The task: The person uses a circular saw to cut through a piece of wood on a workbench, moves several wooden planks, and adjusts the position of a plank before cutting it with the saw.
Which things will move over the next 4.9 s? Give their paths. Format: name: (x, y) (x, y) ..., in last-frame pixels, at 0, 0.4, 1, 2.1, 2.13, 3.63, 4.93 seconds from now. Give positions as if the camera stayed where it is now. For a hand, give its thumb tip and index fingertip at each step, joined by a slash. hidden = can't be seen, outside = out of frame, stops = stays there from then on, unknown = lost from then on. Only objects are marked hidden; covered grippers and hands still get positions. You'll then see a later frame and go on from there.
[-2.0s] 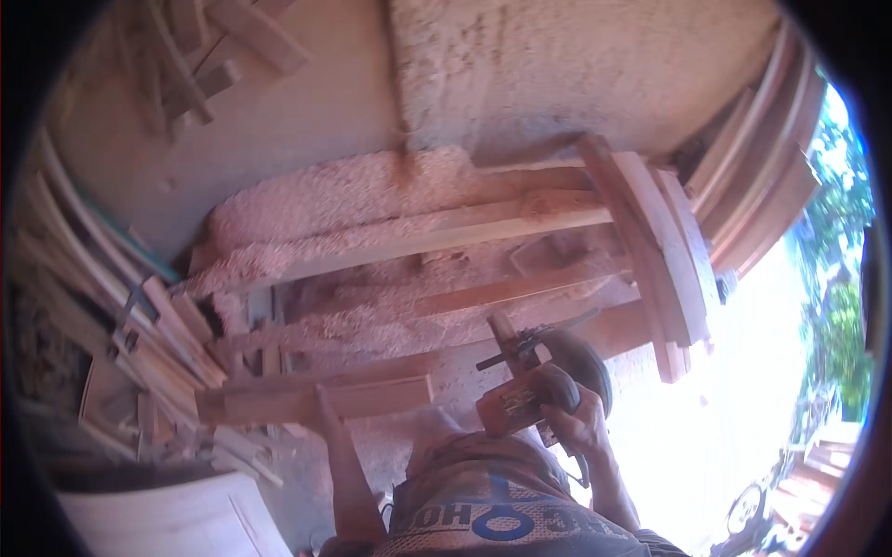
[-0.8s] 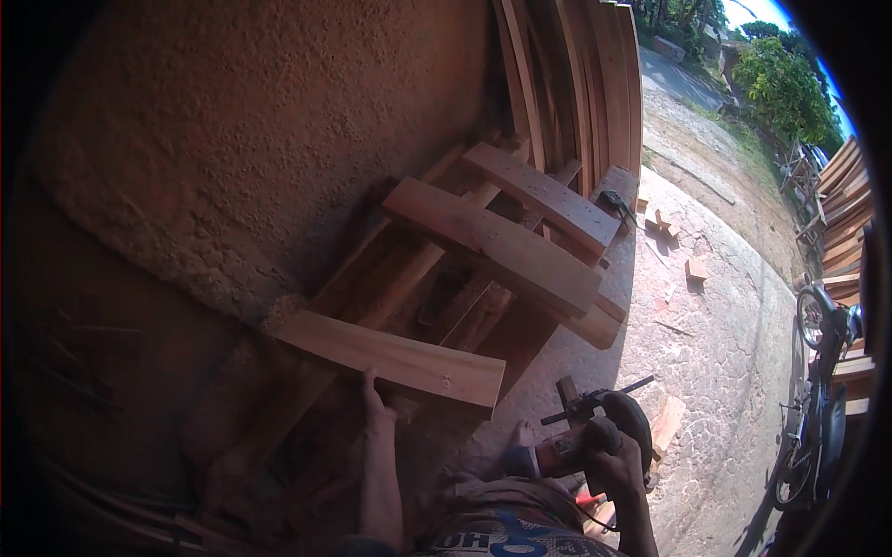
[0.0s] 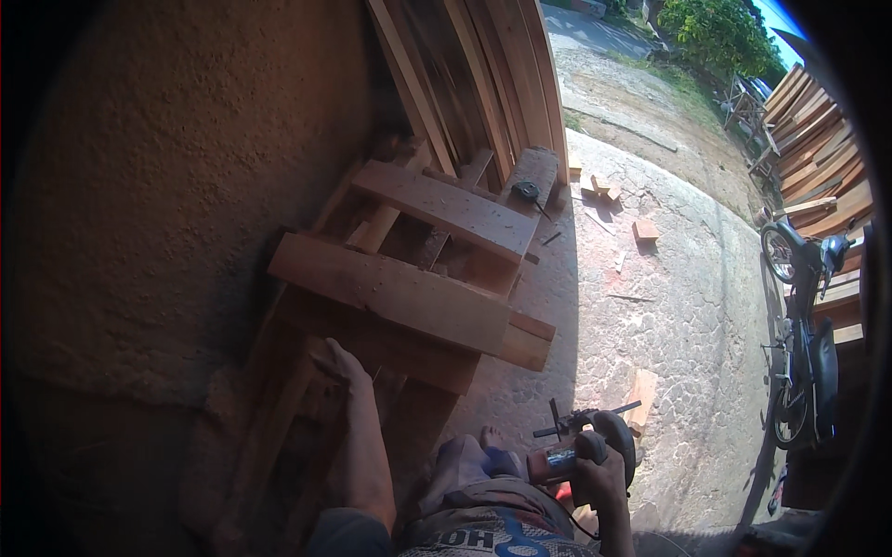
red and grey circular saw: (588, 451) (593, 436) (610, 410) (563, 468) (553, 478) (358, 502) outside
short wooden plank: (443, 209) (443, 209) (444, 211) (340, 510) (342, 521) outside outside
left hand: (329, 334)/(317, 335) (384, 200)/(380, 208) (436, 204)/(446, 212) (333, 519)/(345, 514) (335, 528)/(346, 521) (338, 556)/outside outside
right hand: (581, 461)/(581, 452) (590, 442)/(589, 434) (602, 412)/(601, 405) (555, 479)/(553, 471) (547, 486)/(547, 481) (372, 502)/(365, 489) (381, 556)/(366, 550)

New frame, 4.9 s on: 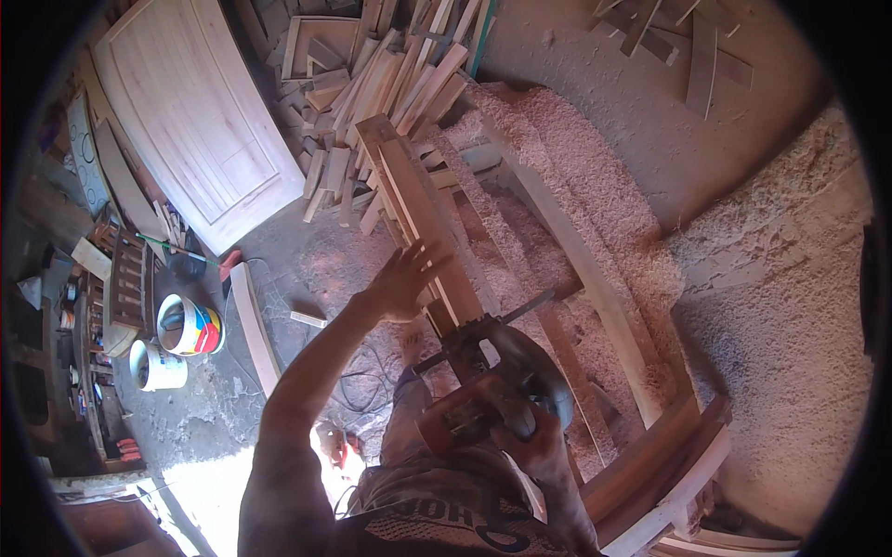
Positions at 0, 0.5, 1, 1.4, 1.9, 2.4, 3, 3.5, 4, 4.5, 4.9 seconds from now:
red and grey circular saw: (496, 390) (478, 374) (475, 373) (475, 373) (474, 372) (471, 366) (453, 334) (437, 299) (422, 265) (417, 240) (405, 219)
short wooden plank: (432, 240) (433, 243) (429, 241) (432, 241) (429, 242) (429, 241) (423, 240) (428, 247) (424, 247) (417, 277) (417, 277)
left hand: (428, 302)/(446, 253) (431, 314)/(465, 275) (441, 298)/(463, 276) (439, 292)/(463, 278) (442, 291)/(463, 278) (424, 310)/(464, 277) (427, 264)/(448, 253) (412, 235)/(434, 219) (402, 238)/(432, 218) (359, 260)/(375, 271) (351, 234)/(363, 246)
right hand: (498, 432)/(505, 408) (472, 413)/(484, 390) (465, 411)/(479, 392) (466, 418)/(479, 394) (462, 412)/(475, 387) (467, 411)/(477, 392) (450, 377)/(460, 363) (431, 334)/(441, 318) (415, 298)/(426, 282) (401, 257)/(410, 244) (391, 232)/(398, 217)

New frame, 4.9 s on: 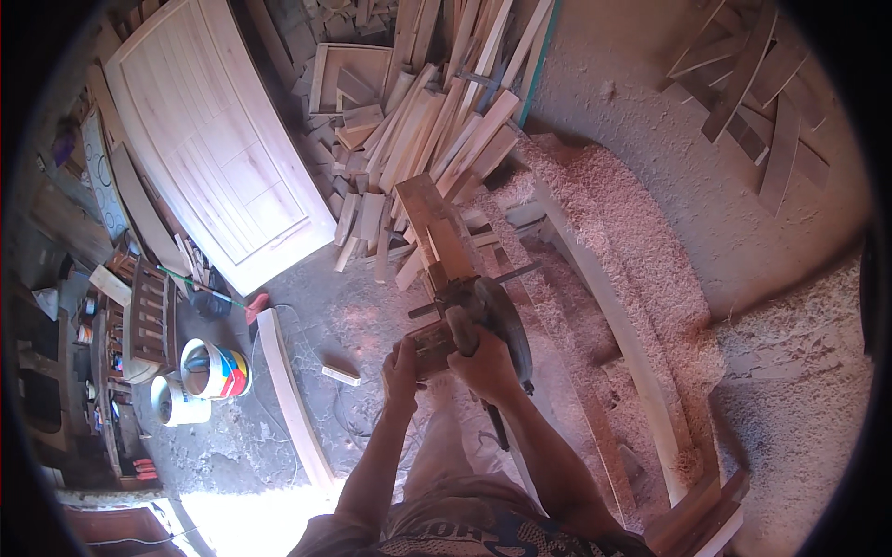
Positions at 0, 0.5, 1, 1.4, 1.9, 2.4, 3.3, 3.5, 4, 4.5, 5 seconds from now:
red and grey circular saw: (467, 329) (454, 297) (447, 275) (437, 252) (431, 235) (420, 211) (575, 378) (603, 445) (613, 496) (619, 500) (621, 498)
short wooden plank: (453, 258) (453, 258) (453, 258) (453, 258) (453, 258) (453, 258) (472, 305) (483, 322) (518, 356) (497, 354) (504, 353)
left hand: (406, 339)/(417, 345) (393, 306)/(409, 317) (383, 287)/(400, 297) (373, 268)/(391, 272) (370, 253)/(388, 257) (363, 226)/(376, 234) (480, 306)/(440, 297) (508, 332)/(461, 305) (514, 386)/(509, 335) (471, 339)/(480, 316) (510, 360)/(477, 348)
right hand: (455, 354)/(461, 331) (443, 317)/(449, 302) (433, 292)/(440, 280) (423, 266)/(430, 254) (417, 248)/(424, 238) (407, 218)/(413, 211) (573, 415)/(578, 405) (596, 481)/(605, 468) (613, 524)/(619, 504) (622, 525)/(627, 509) (626, 524)/(634, 499)

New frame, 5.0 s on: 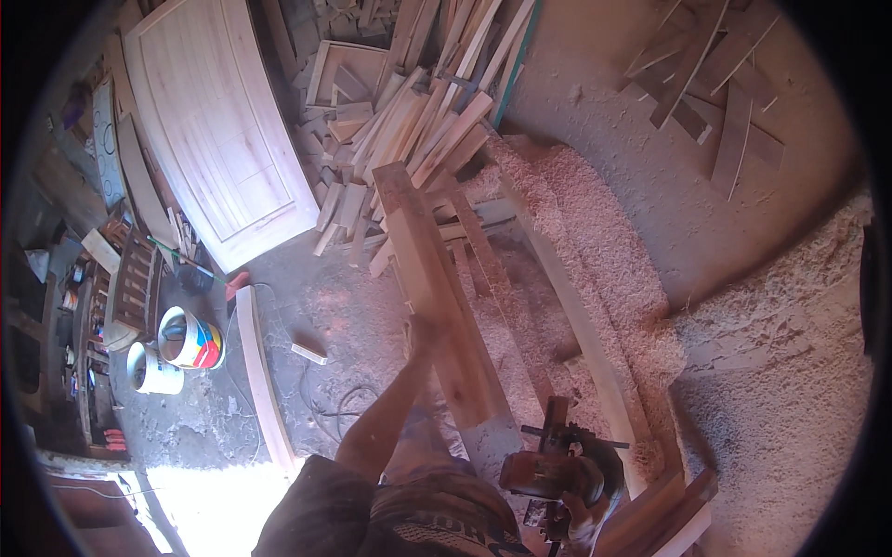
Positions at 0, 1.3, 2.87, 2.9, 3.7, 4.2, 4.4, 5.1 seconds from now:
red and grey circular saw: (562, 469) (506, 455) (472, 425) (471, 424) (443, 371) (431, 335) (422, 321) (408, 276)
short wooden plank: (443, 317) (430, 287) (436, 284) (435, 283) (432, 288) (435, 278) (418, 291) (418, 291)
left hand: (453, 329)/(423, 319) (425, 314)/(414, 273) (443, 348)/(471, 338) (443, 347)/(471, 338) (425, 297)/(450, 286) (409, 291)/(420, 260) (358, 301)/(364, 312) (361, 290)/(371, 293)
right hand: (567, 497)/(577, 473) (503, 504)/(510, 481) (463, 468)/(476, 453) (462, 465)/(475, 451) (432, 405)/(446, 388) (421, 366)/(432, 348) (412, 348)/(423, 332) (395, 294)/(403, 282)

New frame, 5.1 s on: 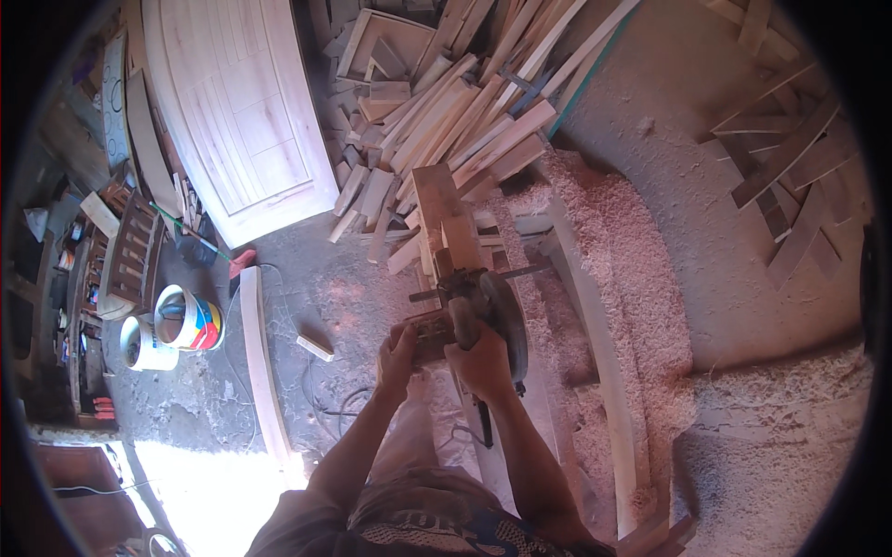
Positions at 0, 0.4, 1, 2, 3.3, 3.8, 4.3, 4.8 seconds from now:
red and grey circular saw: (466, 320) (458, 289) (447, 249) (434, 197) (596, 519) (545, 508) (531, 507) (536, 487)
left hand: (409, 326)/(416, 325) (403, 292)/(411, 296) (389, 255)/(402, 258) (379, 201)/(390, 204) (513, 506)/(536, 486) (502, 489)/(513, 477) (517, 490)/(529, 468) (534, 461)/(535, 439)
right hand: (453, 345)/(461, 329) (447, 310)/(454, 297) (436, 264)/(443, 255) (419, 199)/(426, 195) (539, 527)/(557, 521) (487, 506)/(513, 497) (465, 483)/(486, 479) (460, 495)/(481, 487)

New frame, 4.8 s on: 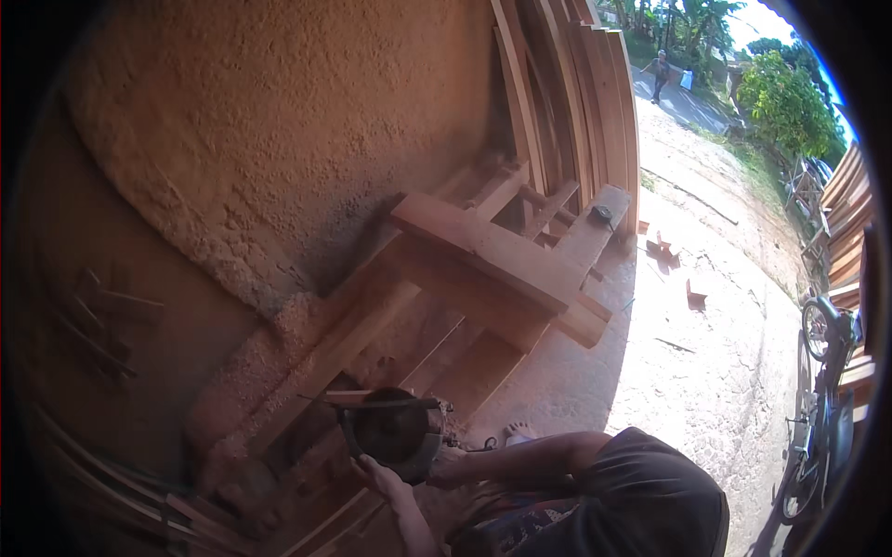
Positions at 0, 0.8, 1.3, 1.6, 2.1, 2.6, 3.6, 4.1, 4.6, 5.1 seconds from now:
left hand: (360, 457)/(355, 455) (361, 466)/(349, 471) (364, 468)/(355, 470) (368, 473)/(360, 476) (364, 472)/(356, 472) (364, 472)/(358, 468) (375, 471)/(369, 473) (378, 473)/(377, 479) stops
right hand: (431, 488)/(417, 474) (438, 439)/(433, 446) (449, 445)/(447, 432) (454, 432)/(455, 436) (447, 414)/(440, 401) (455, 419)/(445, 417) (447, 435)/(431, 368) (447, 438)/(424, 384) (450, 436)/(436, 402) (445, 404)/(435, 408)

